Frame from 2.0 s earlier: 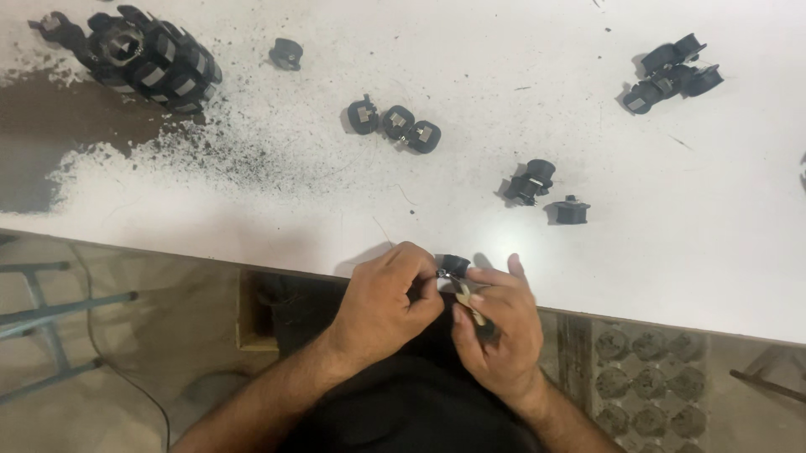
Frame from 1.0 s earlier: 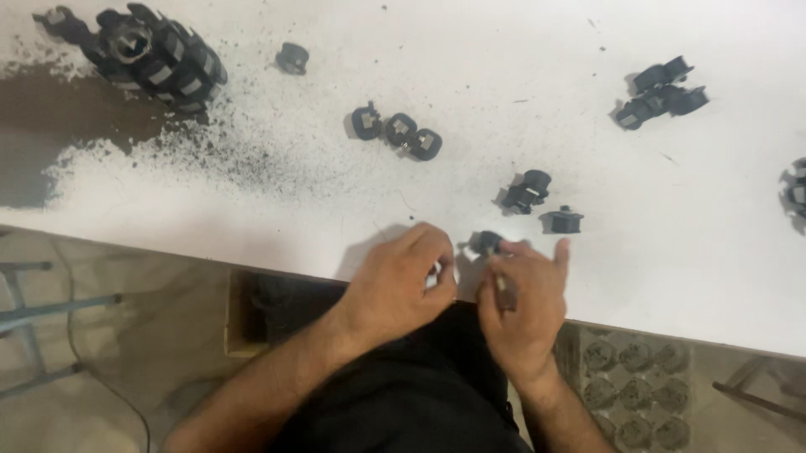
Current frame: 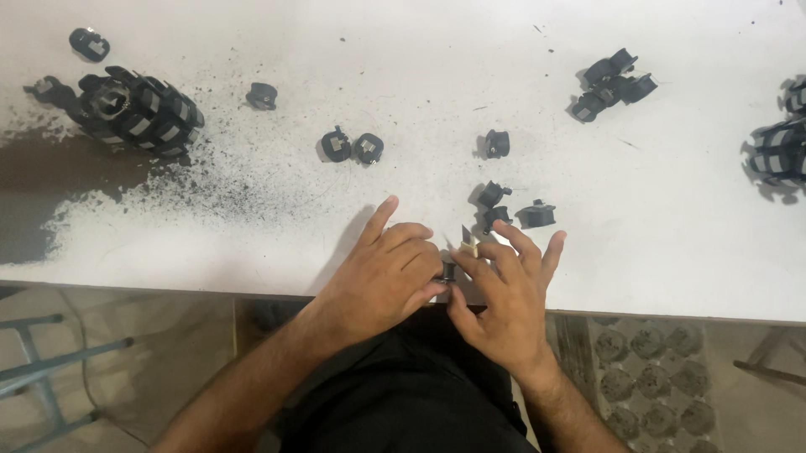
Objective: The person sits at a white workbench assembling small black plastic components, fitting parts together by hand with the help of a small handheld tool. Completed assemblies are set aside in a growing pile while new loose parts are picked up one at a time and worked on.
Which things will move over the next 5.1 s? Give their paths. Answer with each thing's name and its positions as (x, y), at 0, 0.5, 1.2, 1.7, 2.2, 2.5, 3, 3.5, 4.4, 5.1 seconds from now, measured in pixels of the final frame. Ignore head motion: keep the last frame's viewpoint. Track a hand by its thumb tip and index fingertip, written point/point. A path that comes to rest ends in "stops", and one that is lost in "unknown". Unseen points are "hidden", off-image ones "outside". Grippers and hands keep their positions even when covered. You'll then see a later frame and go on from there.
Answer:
small blade with taped handle: (467, 243) (466, 254) (458, 310) (458, 313) (455, 312) (452, 303) (479, 260) (457, 251) stops
left hand: (439, 296)/(434, 267) (426, 284)/(425, 277) (430, 291)/(427, 287) (436, 291)/(435, 283) (428, 290)/(427, 282) (424, 290)/(428, 281) (416, 283)/(411, 257) (420, 273)/(419, 264) (414, 279)/(416, 274) (408, 275)/(407, 266)
right hand: (452, 288)/(454, 254) (435, 289)/(453, 264) (448, 306)/(455, 297) (447, 305)/(452, 298) (451, 310)/(454, 307) (451, 302)/(449, 299) (466, 287)/(461, 267) (435, 289)/(448, 260) stops

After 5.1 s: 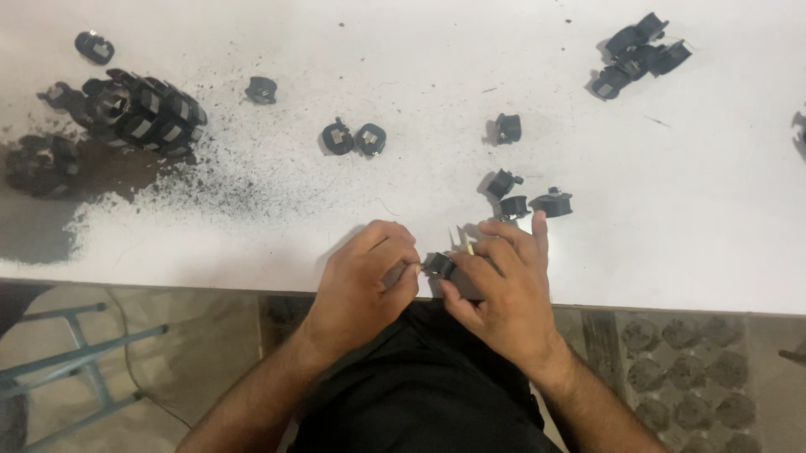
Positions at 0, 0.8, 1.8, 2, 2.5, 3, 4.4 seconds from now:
small blade with taped handle: (465, 242) (467, 302) (477, 245) (477, 239) (486, 262) (461, 236) (449, 291)
small black plastic bobbin: (438, 266) (446, 270) (468, 176) stops
small black plastic bobbin: (336, 137) (336, 137) (397, 207) (395, 244) (417, 259) hidden (429, 265)
left hand: (415, 270)/(413, 261) (433, 286)/(424, 284) (416, 215)/(411, 183) (417, 255)/(401, 228) (433, 277)/(424, 248) (439, 307)/(439, 264) (426, 289)/(426, 285)
right hand: (445, 285)/(452, 256) (459, 298)/(461, 289) (483, 273)/(465, 254) (462, 275)/(459, 250) (458, 292)/(459, 276) (435, 278)/(444, 249) (451, 294)/(453, 289)

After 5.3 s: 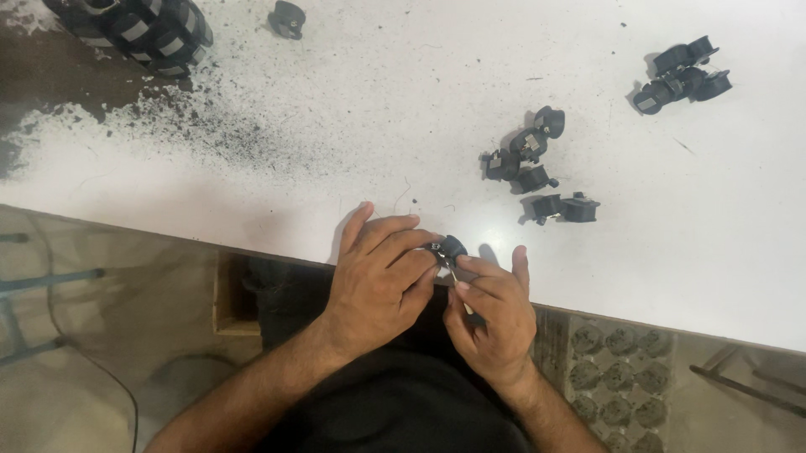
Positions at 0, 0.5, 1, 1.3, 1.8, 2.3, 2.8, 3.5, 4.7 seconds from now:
small blade with taped handle: (460, 287) (460, 286) (492, 222) (474, 232) (468, 239) (466, 241) (470, 240) (475, 240) (622, 256)
small black plastic bobbin: (448, 250) (446, 250) (445, 245) (467, 267) (460, 268) (463, 273) (465, 267) (461, 269) (548, 212)
left hand: (432, 272)/(433, 264) (431, 272)/(432, 264) (433, 265)/(432, 225) (428, 274)/(434, 263) (401, 291)/(403, 282) (429, 277)/(433, 267) (424, 287)/(433, 274) (427, 275)/(420, 266) (529, 225)/(535, 123)
right hand: (456, 290)/(462, 288) (457, 283)/(460, 283) (471, 264)/(476, 239) (460, 281)/(462, 249) (445, 285)/(459, 255) (443, 286)/(457, 258) (440, 283)/(460, 258) (451, 287)/(467, 257) (610, 270)/(645, 264)

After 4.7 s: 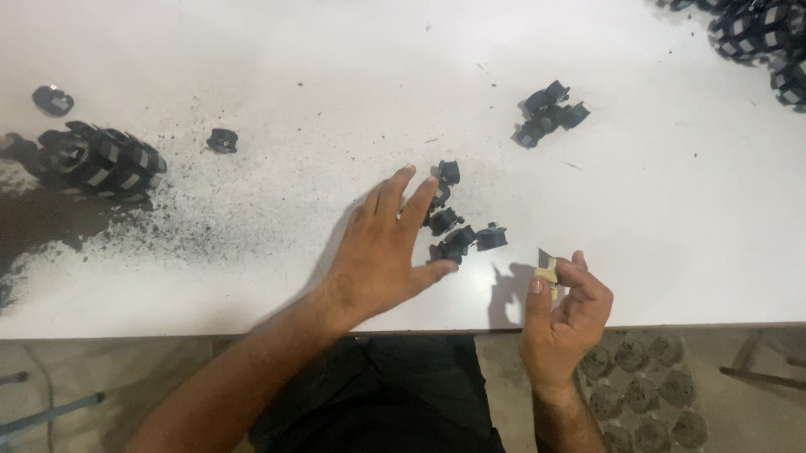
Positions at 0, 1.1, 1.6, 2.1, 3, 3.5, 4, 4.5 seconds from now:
small blade with taped handle: (545, 268) (431, 281) (423, 275) (388, 331) (430, 314) (401, 271) (413, 304) (400, 328)
small black plastic bobbin: hidden (405, 299) (436, 250) stops
small black plastic bobbin: (440, 194) (440, 194) (433, 194) (378, 234) (374, 287) (377, 292) stops
left hand: (449, 259)/(428, 176) (406, 323)/(396, 288) (440, 200)/(407, 190) (381, 252)/(385, 224) (371, 312)/(381, 302) (360, 325)/(364, 311) (362, 360)/(332, 327) (371, 316)/(367, 306)
right hand: (539, 283)/(565, 270) (410, 332)/(415, 292) (399, 323)/(410, 290) (391, 352)/(384, 334) (417, 347)/(413, 323) (385, 309)/(392, 284) (410, 324)/(411, 311) (395, 325)/(396, 317)

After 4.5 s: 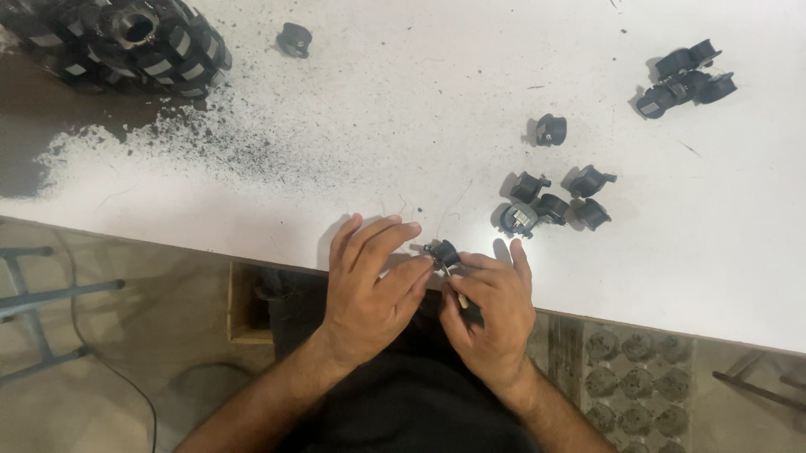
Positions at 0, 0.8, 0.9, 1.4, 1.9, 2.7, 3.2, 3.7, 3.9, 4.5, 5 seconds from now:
small blade with taped handle: (457, 292) (461, 297) (458, 303) (463, 298) (462, 290) (466, 246) (460, 251) (478, 256) (472, 310) (471, 298) (646, 268)
small black plastic bobbin: (442, 254) (444, 254) (444, 254) (446, 255) (447, 253) (443, 259) (441, 269) (449, 271) (457, 272) (464, 272) hidden
left hand: (427, 273)/(426, 263) (427, 272)/(426, 266) (431, 274)/(429, 265) (432, 275)/(431, 267) (430, 274)/(430, 258) (413, 270)/(411, 263) (423, 269)/(416, 262) (428, 284)/(416, 285) (437, 288)/(426, 289) (445, 292)/(440, 286) (571, 250)/(587, 144)
right hand: (449, 287)/(457, 281) (451, 290)/(461, 289) (450, 296)/(460, 295) (457, 289)/(460, 289) (457, 285)/(458, 282) (440, 276)/(460, 253) (439, 288)/(452, 260) (456, 293)/(470, 269) (463, 307)/(475, 304) (470, 296)/(477, 294) (633, 282)/(672, 283)

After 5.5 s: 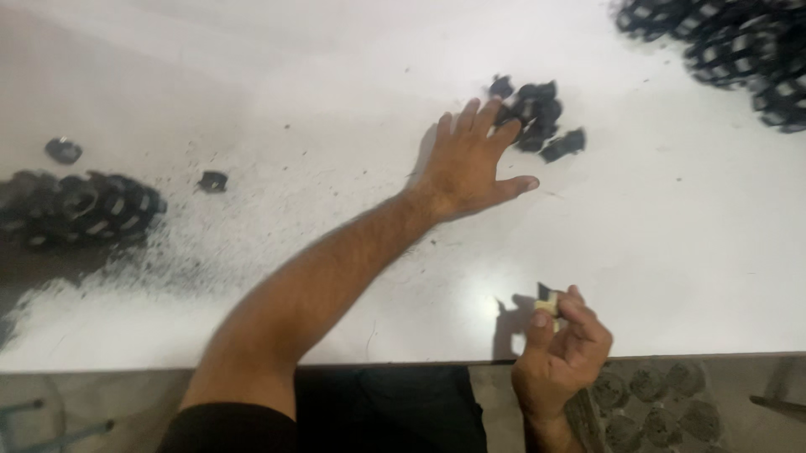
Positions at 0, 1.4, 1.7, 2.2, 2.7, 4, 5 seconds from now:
small blade with taped handle: (545, 299) (437, 280) (431, 281) (434, 283) (432, 288) (413, 349) (407, 346)
round black multi-pole stator: (79, 201) (79, 201) (103, 202) (231, 268) (235, 282) (377, 319) (373, 316)
stack of round black stators: (126, 210) (126, 210) (139, 208) (254, 281) (236, 290) stops
left hand: (529, 187)/(510, 125) (232, 169)/(240, 130) (167, 186)/(128, 147) (262, 312)/(226, 229) (270, 310)/(252, 217) (385, 335)/(376, 324) (389, 331)/(380, 317)
right hand: (543, 315)/(569, 307) (446, 291)/(449, 283) (440, 293)/(443, 285) (443, 296)/(446, 286) (436, 305)/(444, 290) (404, 346)/(409, 334) (397, 340)/(401, 327)

